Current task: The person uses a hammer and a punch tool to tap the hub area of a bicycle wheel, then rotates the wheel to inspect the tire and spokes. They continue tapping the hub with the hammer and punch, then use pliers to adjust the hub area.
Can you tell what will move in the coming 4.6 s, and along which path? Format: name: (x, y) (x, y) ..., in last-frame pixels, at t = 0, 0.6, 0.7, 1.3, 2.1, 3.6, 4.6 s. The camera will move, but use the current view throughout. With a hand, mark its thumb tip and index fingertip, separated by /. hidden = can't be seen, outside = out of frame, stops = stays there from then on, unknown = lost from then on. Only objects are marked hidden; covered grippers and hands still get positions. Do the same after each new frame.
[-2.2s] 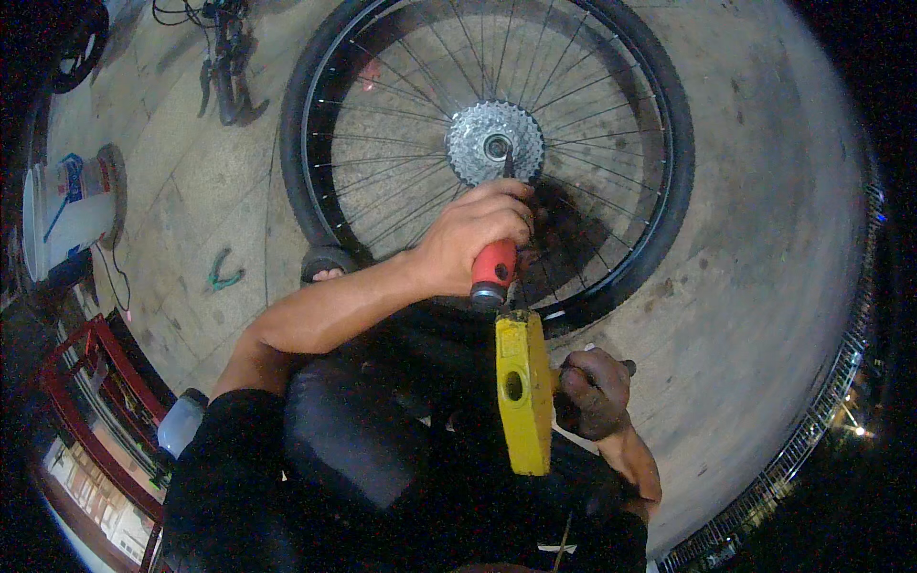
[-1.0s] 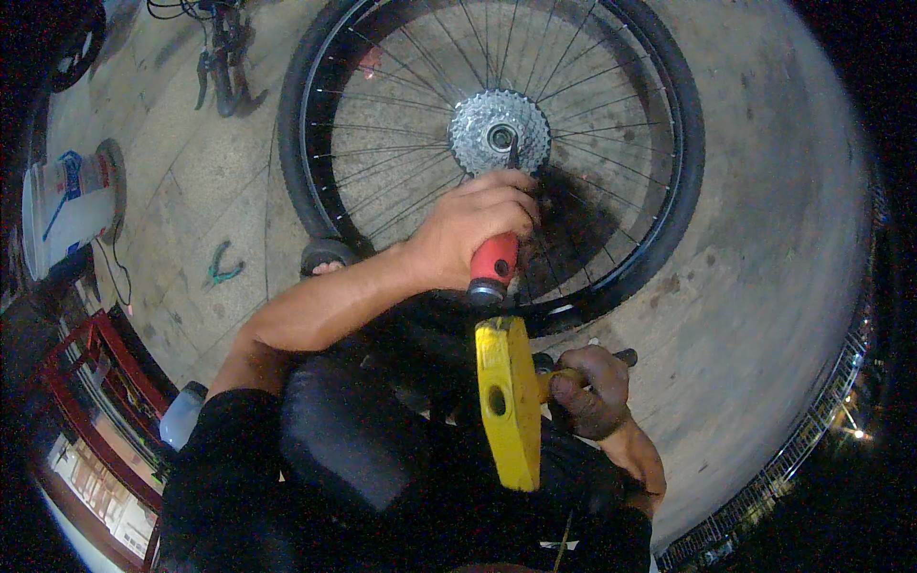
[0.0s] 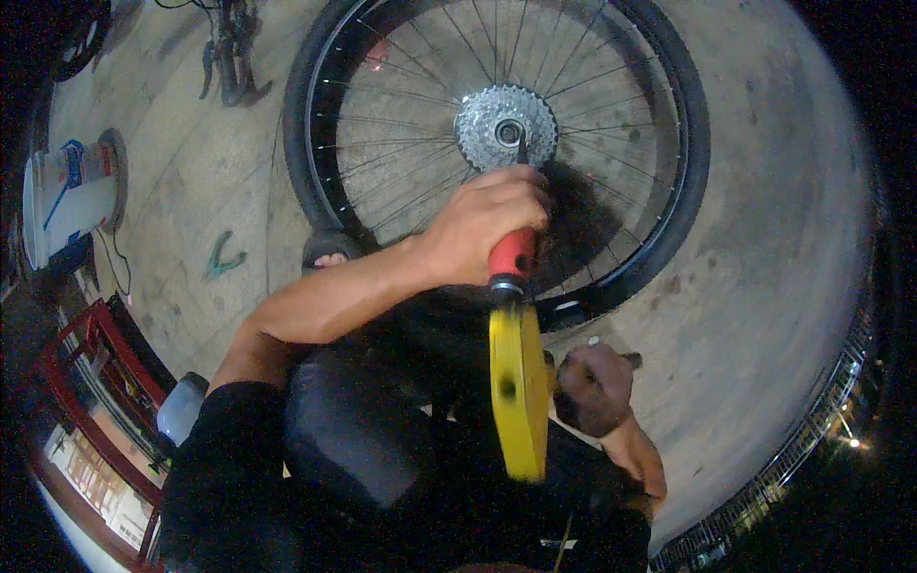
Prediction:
yellow hammer with black grip: (523, 388) (527, 376) (530, 414) (546, 396) (561, 375) (591, 379) (600, 358)
red-handled punch tool: (514, 238) (519, 239) (518, 243) (527, 245) (540, 240) (560, 241) (570, 232)
left hand: (529, 252)/(535, 228) (535, 254)/(544, 227) (535, 259)/(543, 227) (543, 260)/(553, 225) (545, 266)/(562, 227) (564, 258)/(579, 221) (571, 243)/(584, 214)
right hand: (548, 386)/(551, 375) (555, 383)/(564, 366) (552, 389)/(556, 377) (565, 383)/(570, 369) (578, 375)/(586, 365) (590, 363)/(597, 359) (595, 354)/(604, 347)

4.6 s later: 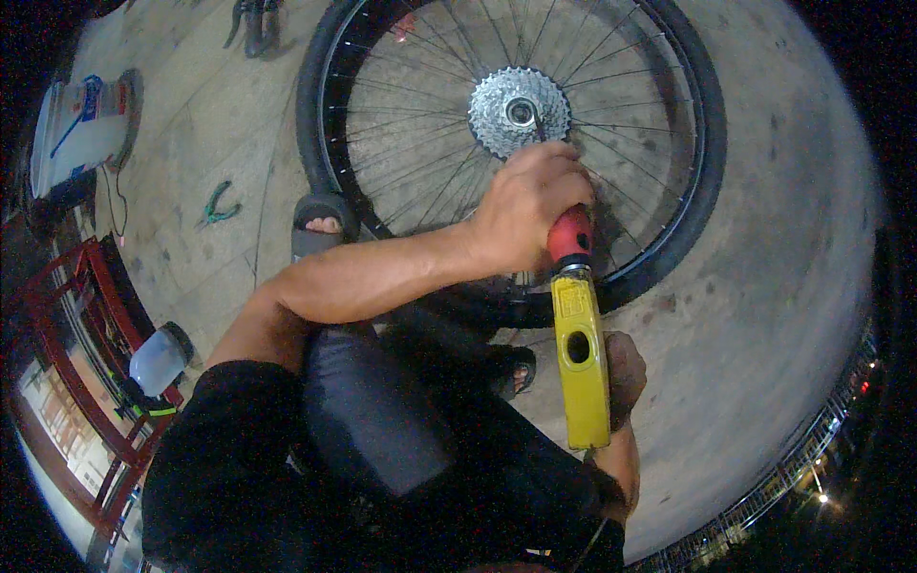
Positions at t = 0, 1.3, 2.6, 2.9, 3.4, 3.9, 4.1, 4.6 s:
yellow hammer with black grip: (582, 358) (622, 354) (617, 382) (621, 360) (634, 372) (649, 363) (653, 377) (669, 380)
red-handled punch tool: (566, 221) (585, 218) (574, 211) (581, 207) (582, 207) (588, 193) (591, 198) (578, 195)
left hand: (566, 233)/(582, 204) (577, 244)/(605, 208) (577, 241)/(590, 207) (573, 238)/(600, 199) (576, 234)/(597, 194) (589, 218)/(597, 182) stops
right hand: (577, 353)/(587, 348) (603, 351)/(602, 340) (595, 353)/(594, 352) (600, 355)/(595, 352) (608, 345)/(601, 344) (598, 337)/(608, 333) (626, 349)/(614, 341) (618, 347)/(619, 340)

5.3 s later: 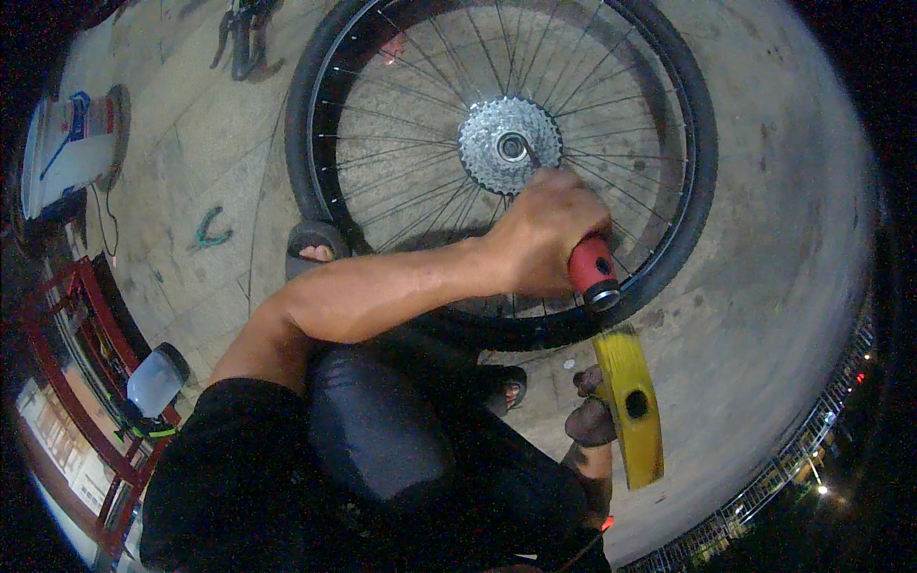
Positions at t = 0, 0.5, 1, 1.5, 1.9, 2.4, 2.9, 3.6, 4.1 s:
yellow hammer with black grip: (629, 404) (632, 376) (649, 373) (656, 372) (664, 369) (668, 338) (671, 338) (673, 370) (674, 324)
red-handled punch tool: (582, 245) (586, 239) (589, 234) (595, 231) (598, 226) (598, 210) (602, 214) (599, 219) (602, 202)
left hand: (579, 266)/(593, 240) (588, 258)/(593, 233) (595, 251)/(600, 223) (601, 247)/(600, 221) (606, 244)/(601, 217) (615, 231)/(605, 200) (598, 241)/(613, 207) (601, 249)/(606, 211) (605, 237)/(602, 195)
right hand: (582, 383)/(587, 370) (593, 369)/(598, 359) (608, 377)/(600, 368) (611, 376)/(611, 351) (631, 375)/(618, 348) (641, 360)/(632, 332) (645, 359)/(641, 323) (638, 373)/(637, 347) (642, 359)/(645, 327)

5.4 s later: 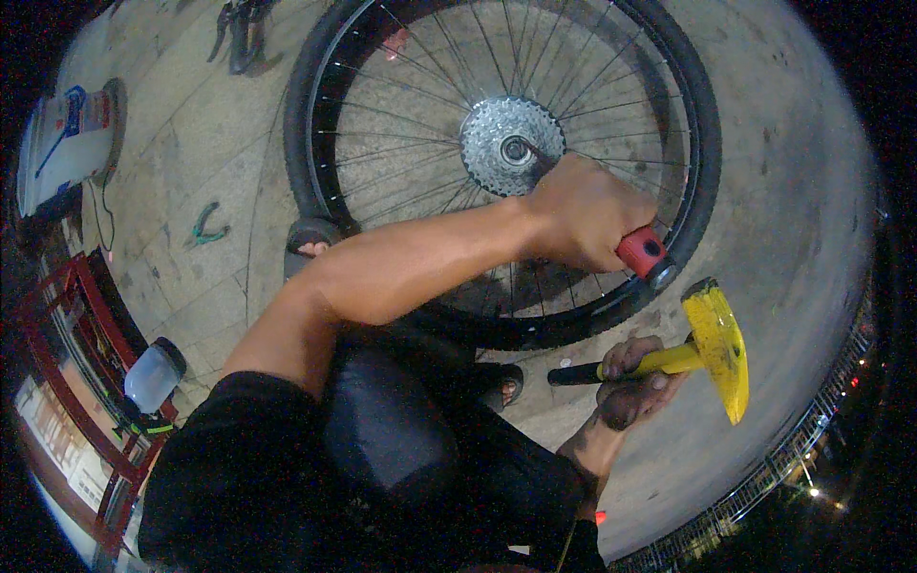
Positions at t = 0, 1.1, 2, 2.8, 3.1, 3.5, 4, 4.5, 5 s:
yellow hammer with black grip: (685, 357) (696, 353) (695, 350) (705, 326) (713, 322) (728, 333) (720, 280) (748, 325) (744, 328)
red-handled punch tool: (619, 231) (626, 220) (625, 219) (630, 204) (634, 199) (638, 185) (637, 163) (636, 209) (633, 186)
left hand: (614, 259)/(624, 225) (624, 240)/(630, 206) (619, 241)/(628, 208) (631, 225)/(637, 193) (640, 219)/(643, 187) (647, 202)/(644, 169) (649, 186)/(639, 154) (639, 227)/(649, 197) (647, 204)/(649, 177)
right hand: (664, 380)/(675, 338) (674, 361)/(679, 317) (676, 365)/(686, 320) (697, 345)/(702, 297) (706, 346)/(706, 296) (712, 345)/(711, 300) (716, 305)/(719, 260) (748, 341)/(761, 290) (736, 344)/(755, 293)

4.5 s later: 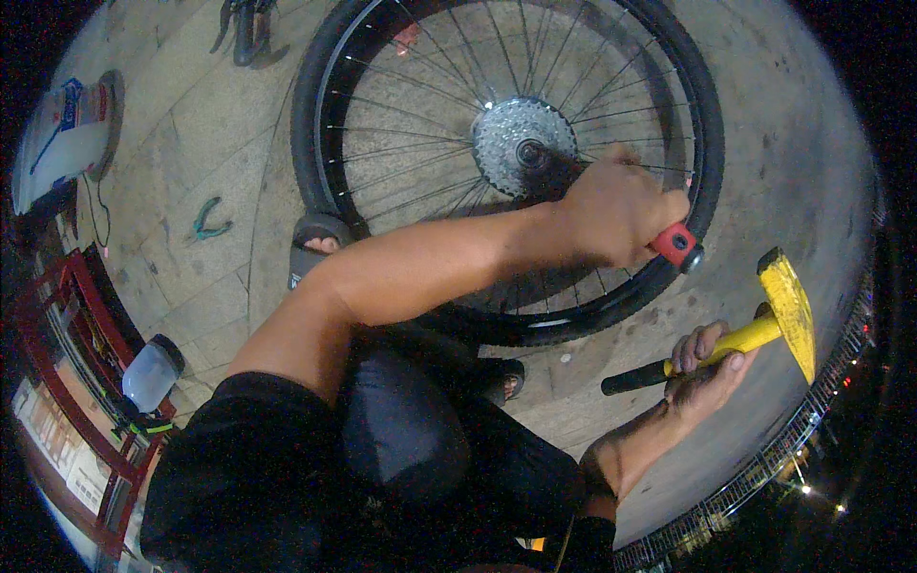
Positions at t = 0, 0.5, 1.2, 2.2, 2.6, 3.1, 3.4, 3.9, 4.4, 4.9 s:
yellow hammer with black grip: (745, 338) (741, 342) (761, 316) (760, 264) (774, 260) (771, 231) (789, 226) (789, 201) (766, 292) (648, 380)
red-handled punch tool: (648, 225) (647, 204) (651, 187) (659, 167) (658, 160) (655, 142) (654, 132) (649, 120) (609, 96) (405, 93)
left hand: (649, 243)/(660, 215) (658, 222)/(663, 196) (659, 206)/(662, 179) (668, 183)/(663, 158) (671, 174)/(666, 148) (676, 156)/(662, 126) (673, 144)/(663, 113) (676, 135)/(657, 101) (649, 134)/(653, 88) (458, 101)/(443, 60)
right hand: (745, 354)/(758, 305) (734, 357)/(752, 308) (745, 325)/(766, 287) (764, 280)/(778, 246) (766, 269)/(782, 232) (775, 246)/(778, 208) (786, 239)/(789, 201) (784, 217)/(783, 177) (762, 300)/(773, 255) (642, 381)/(647, 365)

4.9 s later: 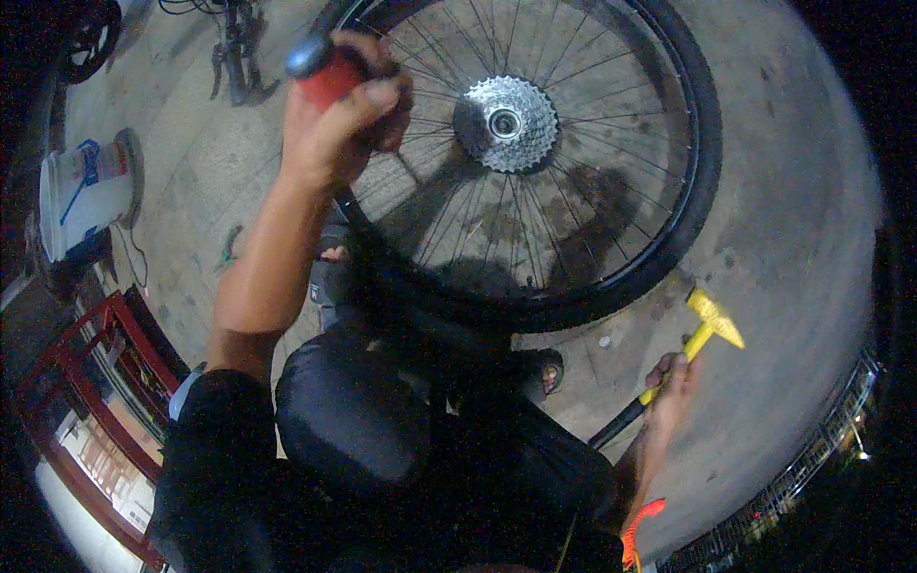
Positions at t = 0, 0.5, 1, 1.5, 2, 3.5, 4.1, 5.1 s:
yellow hammer with black grip: (688, 352) (637, 365) (626, 364) (610, 360) stops
red-handled punch tool: (348, 97) (416, 211) hidden hidden hidden hidden hidden hidden
green-handled pliers: (228, 249) (228, 249) (228, 249) (228, 249) (228, 249) (252, 246) (240, 253) (519, 56)
left hand: (390, 90)/(377, 62) (432, 239)/(431, 212) (456, 345)/(470, 331) (465, 227)/(474, 197) (457, 166)/(448, 106) (246, 246)/(234, 255) (242, 253)/(234, 257) (503, 23)/(518, 11)
right hand: (680, 353)/(684, 336) (640, 358)/(641, 351) (638, 354)/(648, 347) (651, 266)/(662, 235) (544, 176)/(574, 116) (574, 161)/(583, 113) (534, 189)/(532, 122) (579, 40)/(578, 26)

